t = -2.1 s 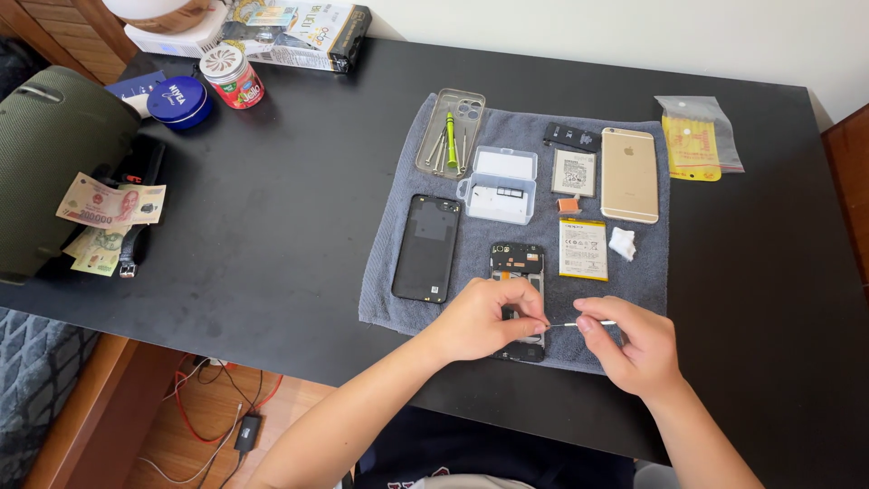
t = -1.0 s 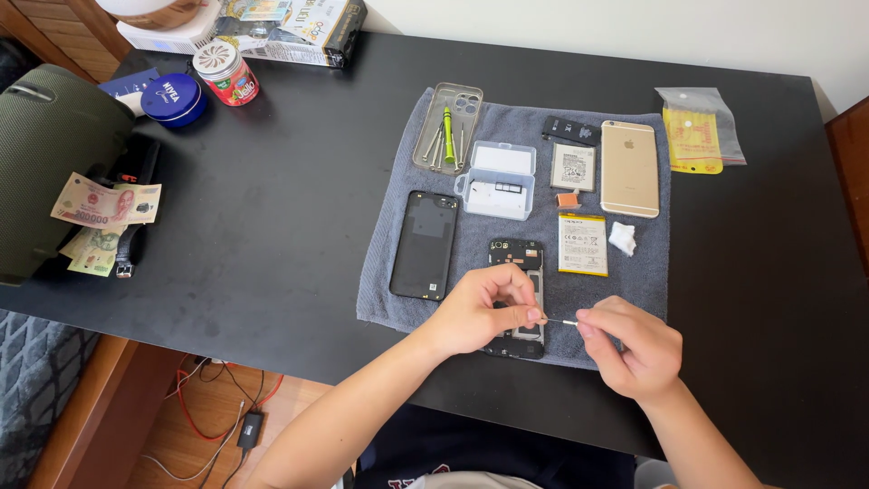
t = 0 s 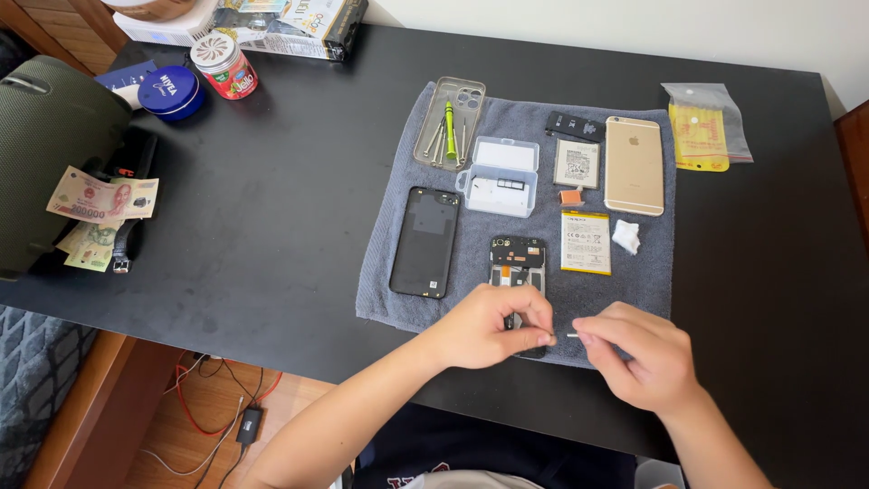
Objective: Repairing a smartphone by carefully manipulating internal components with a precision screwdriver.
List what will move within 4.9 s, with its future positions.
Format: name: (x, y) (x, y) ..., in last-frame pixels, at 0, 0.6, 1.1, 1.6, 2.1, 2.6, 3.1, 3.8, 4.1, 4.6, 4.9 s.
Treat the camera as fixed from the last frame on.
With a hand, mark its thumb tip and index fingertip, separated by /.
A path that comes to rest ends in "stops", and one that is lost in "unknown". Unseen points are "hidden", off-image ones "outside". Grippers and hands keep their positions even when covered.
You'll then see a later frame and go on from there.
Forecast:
thin silver precision screwdriver: (580, 336) (596, 343) (591, 348) (584, 352) (598, 336) (602, 327) (597, 332) stops
left hand: (552, 339)/(546, 333) (553, 344)/(548, 327) (556, 348)/(551, 329) (556, 353)/(556, 337) (552, 330)/(546, 327) (546, 317)/(558, 319) (551, 329)/(558, 326) (551, 333)/(552, 333) (548, 328)/(558, 324) (550, 332)/(556, 329) (547, 332)/(549, 328)
right hand: (588, 328)/(577, 328) (609, 343)/(602, 337) (601, 347)/(592, 342) (588, 347)/(582, 347) (608, 334)/(607, 337) (615, 327)/(611, 327) (606, 333)/(605, 335) stops

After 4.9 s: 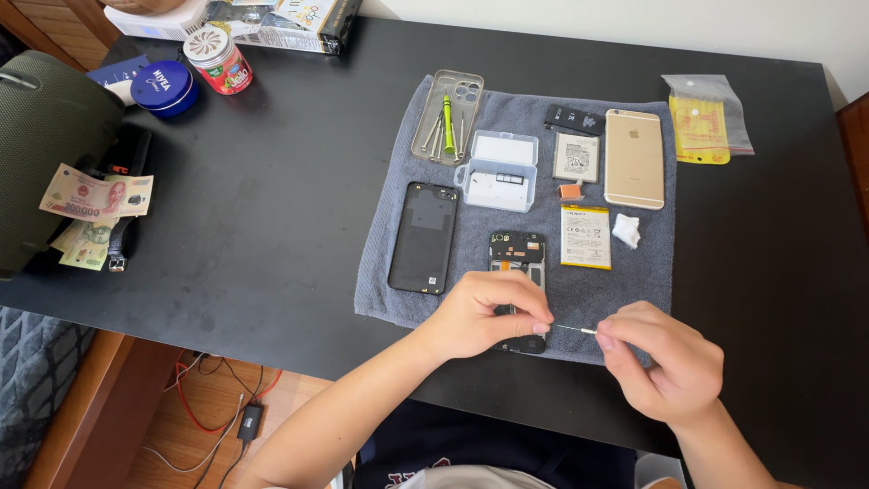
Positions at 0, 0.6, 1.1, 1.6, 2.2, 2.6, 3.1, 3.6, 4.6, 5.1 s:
left hand: (546, 327)/(548, 323) (542, 331)/(540, 335) (546, 332)/(535, 334) (549, 332)/(542, 339) (545, 351)/(555, 343) (547, 346)/(547, 340) (515, 326)/(543, 319) (488, 307)/(511, 303) (477, 318)/(501, 313) (478, 319)/(502, 313)
right hand: (604, 332)/(602, 332) (596, 336)/(595, 335) (590, 338)/(587, 335) (593, 338)/(588, 338) (573, 343)/(572, 349) (568, 340)/(570, 350) (560, 342)/(562, 347) (557, 344)/(548, 344) (541, 336)/(545, 334) (546, 335)/(543, 333)

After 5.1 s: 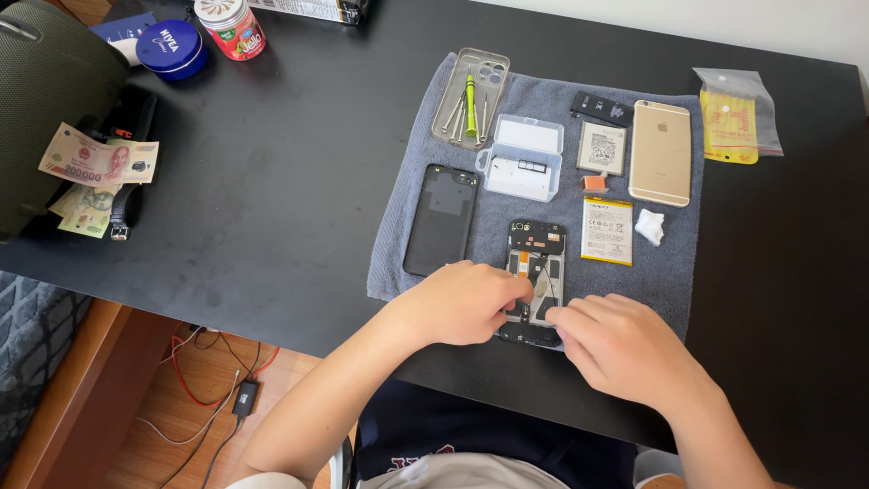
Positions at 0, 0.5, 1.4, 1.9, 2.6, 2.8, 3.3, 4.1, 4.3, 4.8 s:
thin silver precision screwdriver: hidden hidden hidden hidden (609, 328) (611, 329) (608, 330) (609, 326) (609, 323) (580, 312)
left hand: (494, 310)/(519, 306) (494, 311)/(519, 305) (495, 309)/(516, 305) (496, 153)/(499, 167) (488, 160)/(498, 171) (490, 158)/(498, 170) (508, 157)/(514, 167) (498, 152)/(497, 161) (500, 186)/(497, 189) (486, 283)/(489, 284)
right hand: (563, 330)/(560, 327) (564, 331)/(569, 337) (563, 331)/(557, 324) (584, 329)/(577, 330) (602, 325)/(597, 327) (604, 325)/(598, 326) (607, 325)/(600, 326) (611, 319)/(604, 320) (610, 318)/(605, 318) (579, 305)/(570, 303)

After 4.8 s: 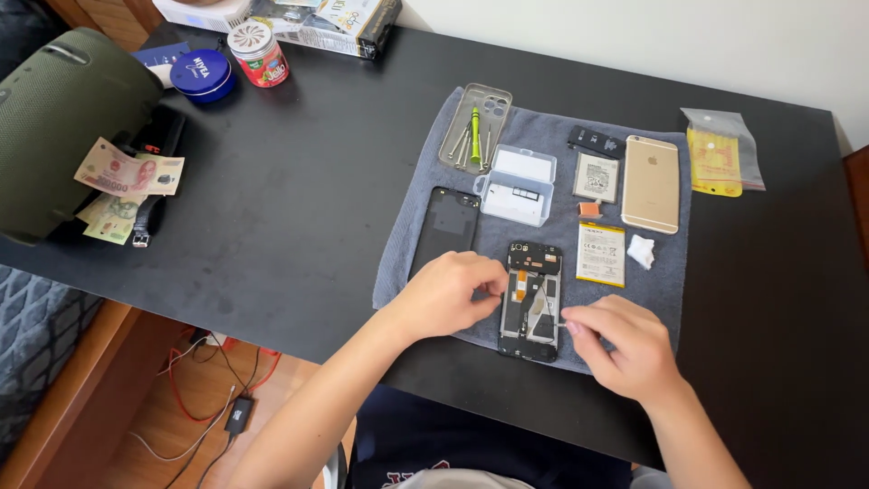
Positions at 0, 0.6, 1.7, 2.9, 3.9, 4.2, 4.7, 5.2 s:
thin silver precision screwdriver: (576, 326) (570, 318) (565, 329) hidden (532, 325) (543, 320) (542, 321) (528, 330)
left hand: (487, 297)/(490, 298) (509, 311)/(512, 315) (517, 335)/(528, 319) (509, 349)/(517, 333) (493, 330)/(519, 314) (496, 341)/(502, 340) (505, 347)/(509, 339) (500, 338)/(504, 339)
right hand: (575, 319)/(566, 317) (575, 313)/(566, 310) (560, 327)/(550, 325) (526, 324)/(529, 334) (541, 328)/(534, 332) (556, 323)/(549, 325) (548, 312)/(543, 322) (531, 327)/(531, 339)

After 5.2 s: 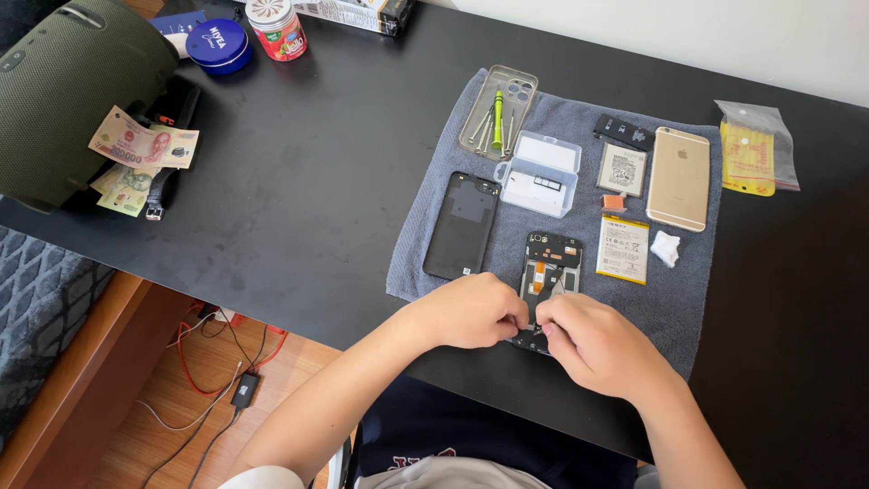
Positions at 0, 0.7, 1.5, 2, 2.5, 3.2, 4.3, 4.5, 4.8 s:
left hand: (515, 330)/(518, 331) (503, 318)/(511, 333) (503, 318)/(512, 334) (505, 319)/(511, 335) (505, 318)/(515, 333) (508, 321)/(503, 332) stops
right hand: (549, 321)/(548, 333) (548, 331)/(542, 333) (549, 328)/(541, 331) (541, 339)/(531, 337) (538, 330)/(539, 336) (526, 326)/(522, 322) (531, 326)/(523, 324) (535, 327)/(521, 323) (538, 329)/(523, 324)

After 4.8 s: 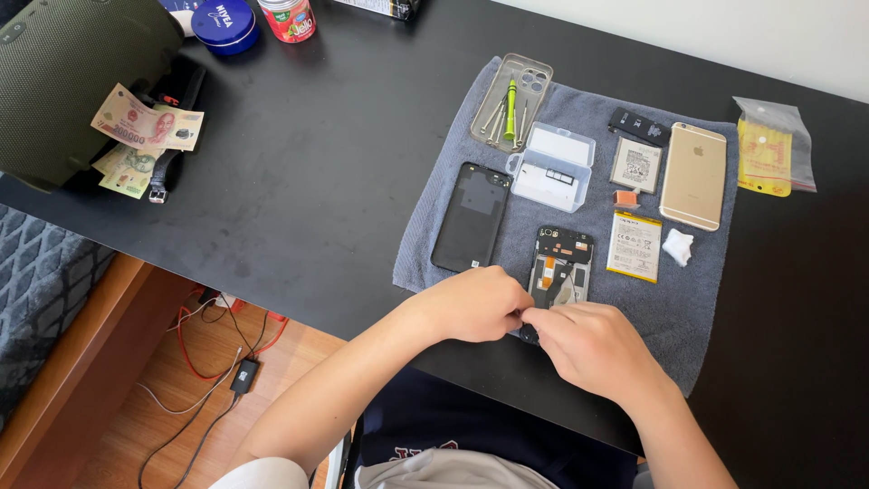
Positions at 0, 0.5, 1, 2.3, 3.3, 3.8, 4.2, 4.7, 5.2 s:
thin silver precision screwdriver: hidden hidden (704, 282) (681, 264) (669, 267) (669, 268) (666, 268) (700, 274) (683, 290)
left hand: (512, 314)/(505, 326) (511, 314)/(505, 325) (511, 333)/(528, 342) (537, 331)/(524, 329) (531, 353)/(525, 326) (540, 346)/(521, 319) (537, 346)/(518, 320) (526, 302)/(532, 289) (530, 298)/(526, 294)
right hand: (547, 325)/(531, 320) (548, 324)/(535, 322) (706, 274)/(698, 257) (689, 260)/(682, 249) (676, 266)/(667, 255) (675, 269)/(667, 256) (670, 271)/(661, 256) (680, 265)/(694, 272) (676, 290)/(676, 283)

